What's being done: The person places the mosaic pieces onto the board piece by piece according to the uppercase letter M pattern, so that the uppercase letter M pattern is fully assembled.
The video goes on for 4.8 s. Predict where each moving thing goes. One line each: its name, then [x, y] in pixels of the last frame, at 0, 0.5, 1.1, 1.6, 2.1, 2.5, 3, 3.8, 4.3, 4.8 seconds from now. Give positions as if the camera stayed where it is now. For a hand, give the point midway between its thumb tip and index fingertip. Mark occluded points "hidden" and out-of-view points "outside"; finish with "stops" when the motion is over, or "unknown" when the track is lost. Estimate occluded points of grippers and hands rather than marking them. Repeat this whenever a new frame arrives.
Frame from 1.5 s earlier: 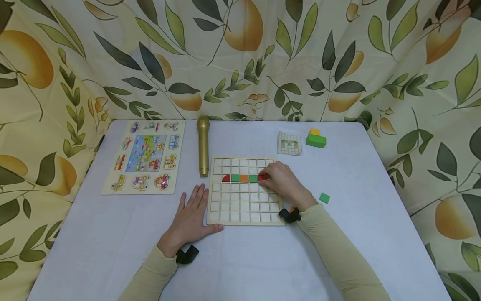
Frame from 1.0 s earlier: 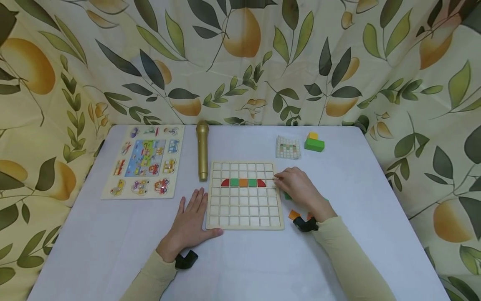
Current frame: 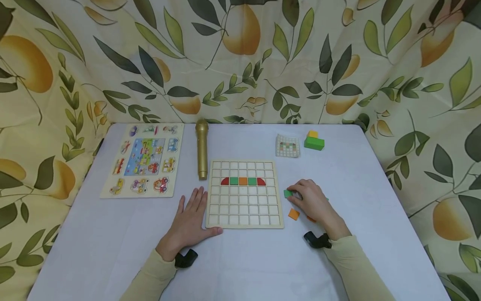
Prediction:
green square tile: [288, 194] [285, 191] [273, 184] [256, 181] [240, 186] [229, 189] [225, 187] stops
right hand: [296, 194] [294, 191] [281, 185] [264, 183] [247, 186] [238, 189] [233, 188] [232, 189] [233, 189] [246, 188]

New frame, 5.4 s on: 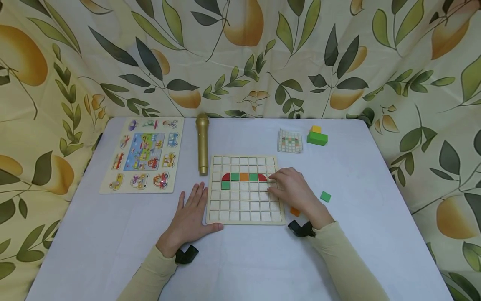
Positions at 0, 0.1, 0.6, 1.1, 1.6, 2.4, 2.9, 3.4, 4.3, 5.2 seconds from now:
green square tile: [308, 194] [308, 194] [308, 194] [308, 193] [306, 193] [276, 178] [260, 179] [252, 181] [246, 185] [244, 185]
right hand: [277, 184] [282, 185] [307, 190] [315, 195] [315, 194] [284, 180] [268, 181] [259, 183] [253, 185] [251, 185]

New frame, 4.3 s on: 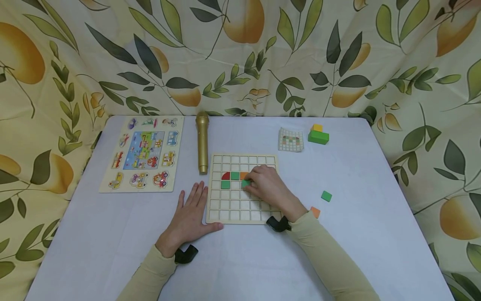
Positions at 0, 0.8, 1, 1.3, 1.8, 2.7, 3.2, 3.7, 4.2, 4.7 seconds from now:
right hand: [253, 184] [251, 185] [251, 185] [251, 185] [265, 184] [307, 188] [330, 193] [336, 196] [336, 195] [327, 192]

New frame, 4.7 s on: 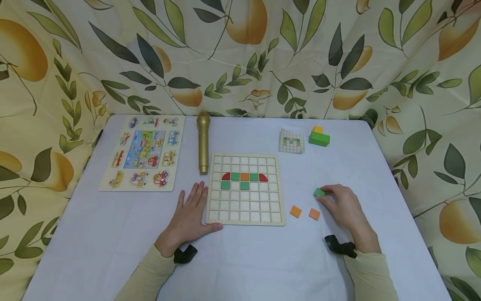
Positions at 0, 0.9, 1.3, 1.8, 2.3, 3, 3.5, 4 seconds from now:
green square tile: [319, 193] [285, 185] [270, 185] [265, 186] stops
right hand: [328, 193] [293, 186] [278, 186] [272, 186] [272, 186] [276, 184] [293, 191] [301, 206]

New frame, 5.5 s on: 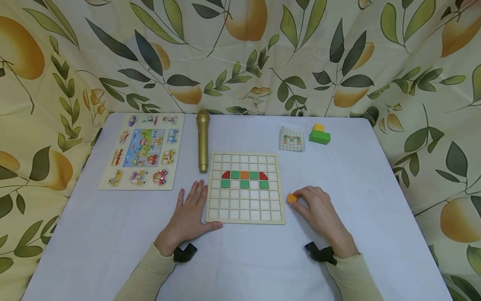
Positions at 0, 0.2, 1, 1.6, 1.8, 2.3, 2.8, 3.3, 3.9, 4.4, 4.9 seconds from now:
orange square tile: [292, 198] [288, 193] [271, 186] [256, 186] [247, 189] [235, 191] [228, 192] stops
right hand: [299, 200] [296, 195] [279, 188] [264, 189] [256, 190] [243, 193] [236, 193] [233, 193] [235, 193] [254, 192] [282, 191]

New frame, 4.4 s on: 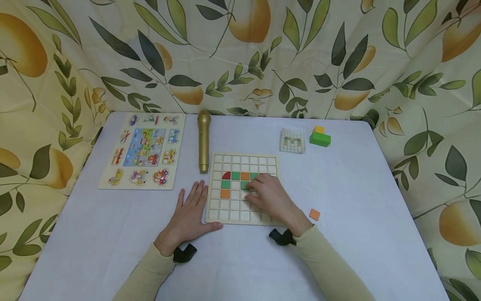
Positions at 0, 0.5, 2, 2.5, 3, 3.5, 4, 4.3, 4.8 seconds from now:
orange square tile: [314, 215] hidden [314, 214] [309, 210] [294, 201] [279, 196] [268, 194] [267, 194] hidden
right hand: [254, 193] [282, 192] [322, 214] [316, 211] [302, 201] [287, 197] [275, 196] [272, 195] unknown

